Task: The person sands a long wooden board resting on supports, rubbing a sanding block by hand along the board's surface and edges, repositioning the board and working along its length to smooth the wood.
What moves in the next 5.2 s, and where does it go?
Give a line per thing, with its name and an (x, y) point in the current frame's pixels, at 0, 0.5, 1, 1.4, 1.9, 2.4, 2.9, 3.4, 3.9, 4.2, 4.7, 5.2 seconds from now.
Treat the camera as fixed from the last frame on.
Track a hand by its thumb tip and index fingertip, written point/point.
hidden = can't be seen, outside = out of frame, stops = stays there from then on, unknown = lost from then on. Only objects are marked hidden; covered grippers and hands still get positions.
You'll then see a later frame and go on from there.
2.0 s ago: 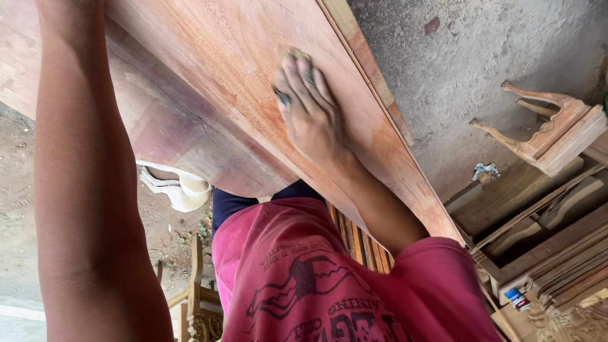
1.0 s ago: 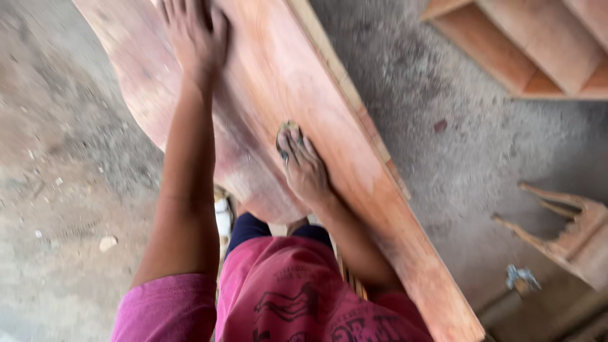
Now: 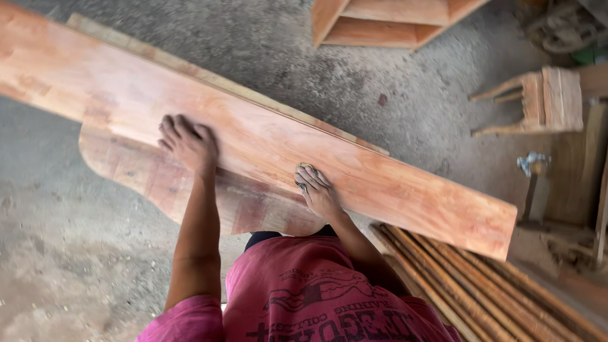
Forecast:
small worn gray sanding pad: (304, 174) (364, 207) (358, 192) (368, 191) (367, 190) (371, 187) (345, 191) (248, 214) (231, 202) (238, 196) (308, 176) (286, 167)
left hand: (195, 121)/(176, 111) (195, 117)/(172, 107) (316, 212)/(315, 183) (312, 213)/(315, 195) (309, 209)/(311, 193) (312, 206)/(309, 189) (329, 205)/(323, 188) (223, 217)/(219, 215) (217, 211)/(214, 204) (222, 200)/(220, 192) (169, 93)/(168, 77) (154, 72)/(160, 65)
right hand: (308, 191)/(304, 179) (349, 209)/(355, 199) (354, 202)/(358, 194) (361, 199)/(360, 191) (362, 199)/(362, 188) (368, 196)/(365, 185) (339, 196)/(336, 198) (259, 210)/(252, 206) (240, 198)/(229, 195) (242, 202)/(232, 195) (290, 176)/(296, 167) (263, 161)/(274, 154)

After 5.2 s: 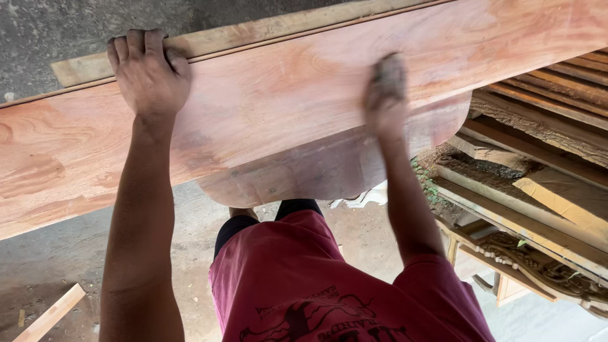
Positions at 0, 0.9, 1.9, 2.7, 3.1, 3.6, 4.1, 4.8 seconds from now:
small worn gray sanding pad: (389, 72) (342, 60) (388, 45) (390, 50) (400, 47) (320, 63) (292, 106) (416, 109)
left hand: (161, 55)/(156, 39) (174, 60)/(166, 38) (161, 64)/(161, 44) (155, 66)/(157, 45) (154, 68)/(157, 45) (163, 61)/(161, 39) (149, 65)/(158, 46) (147, 66)/(157, 48)
right hand: (355, 81)/(362, 64) (308, 70)/(298, 50) (369, 41)/(374, 35) (381, 47)/(385, 32) (386, 40)/(397, 24) (358, 39)/(357, 36) (298, 112)/(297, 95) (369, 123)/(394, 99)

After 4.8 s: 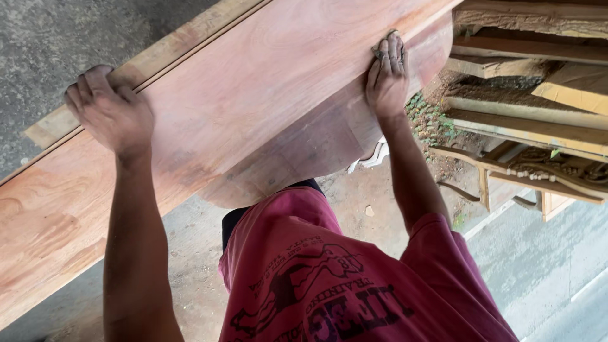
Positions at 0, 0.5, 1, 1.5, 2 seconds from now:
small worn gray sanding pad: (391, 49) (309, 98) (337, 77) (407, 25) (340, 50)
left hand: (110, 98)/(111, 77) (122, 87)/(112, 66) (102, 77)/(96, 56) (346, 65)/(338, 44) (336, 65)/(323, 68)
right hand: (346, 81)/(366, 46) (324, 91)/(327, 72) (346, 87)/(345, 70) (407, 33)/(395, 28) (357, 44)/(347, 50)

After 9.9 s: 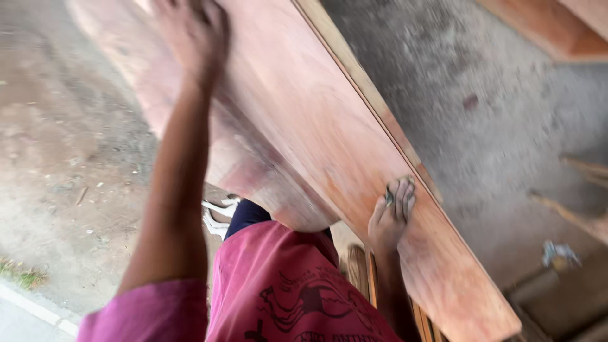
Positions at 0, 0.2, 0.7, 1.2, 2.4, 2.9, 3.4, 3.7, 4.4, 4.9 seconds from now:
small worn gray sanding pad: (399, 191) (369, 207) (319, 127) (407, 240) (455, 330) (446, 322) (397, 273) (427, 276) (464, 298) (440, 309)
left hand: (206, 3)/outside outside outside (219, 3)/outside (356, 216)/(382, 214) (376, 250)/(387, 240) (397, 269)/(399, 251) (430, 215)/(427, 199) (436, 214)/(418, 199) (441, 205)/(421, 195)
right hand: (380, 202)/(392, 186) (359, 214)/(365, 197) (307, 141)/(316, 126) (393, 226)/(407, 232) (465, 340)/(460, 332) (458, 332)/(453, 316) (409, 285)/(404, 263) (410, 272)/(428, 271) (447, 278)/(459, 281) (432, 292)/(448, 299)

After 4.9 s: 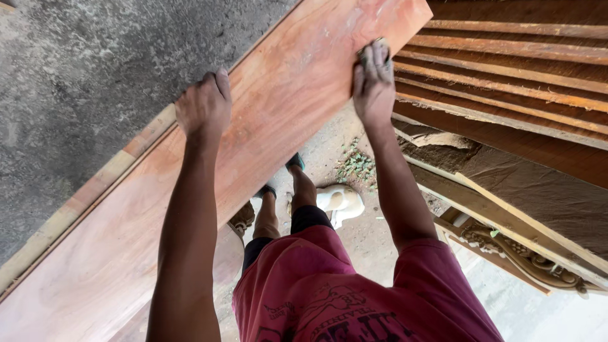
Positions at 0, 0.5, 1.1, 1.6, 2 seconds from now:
small worn gray sanding pad: (376, 56) (337, 99) (342, 93) (349, 83) (330, 103)
left hand: (222, 72)/(218, 93) (215, 65)/(208, 84) stops
right hand: (354, 65)/(359, 46) (339, 112)/(337, 96) (342, 98)/(343, 79) (350, 89)/(349, 72) (337, 107)/(334, 90)

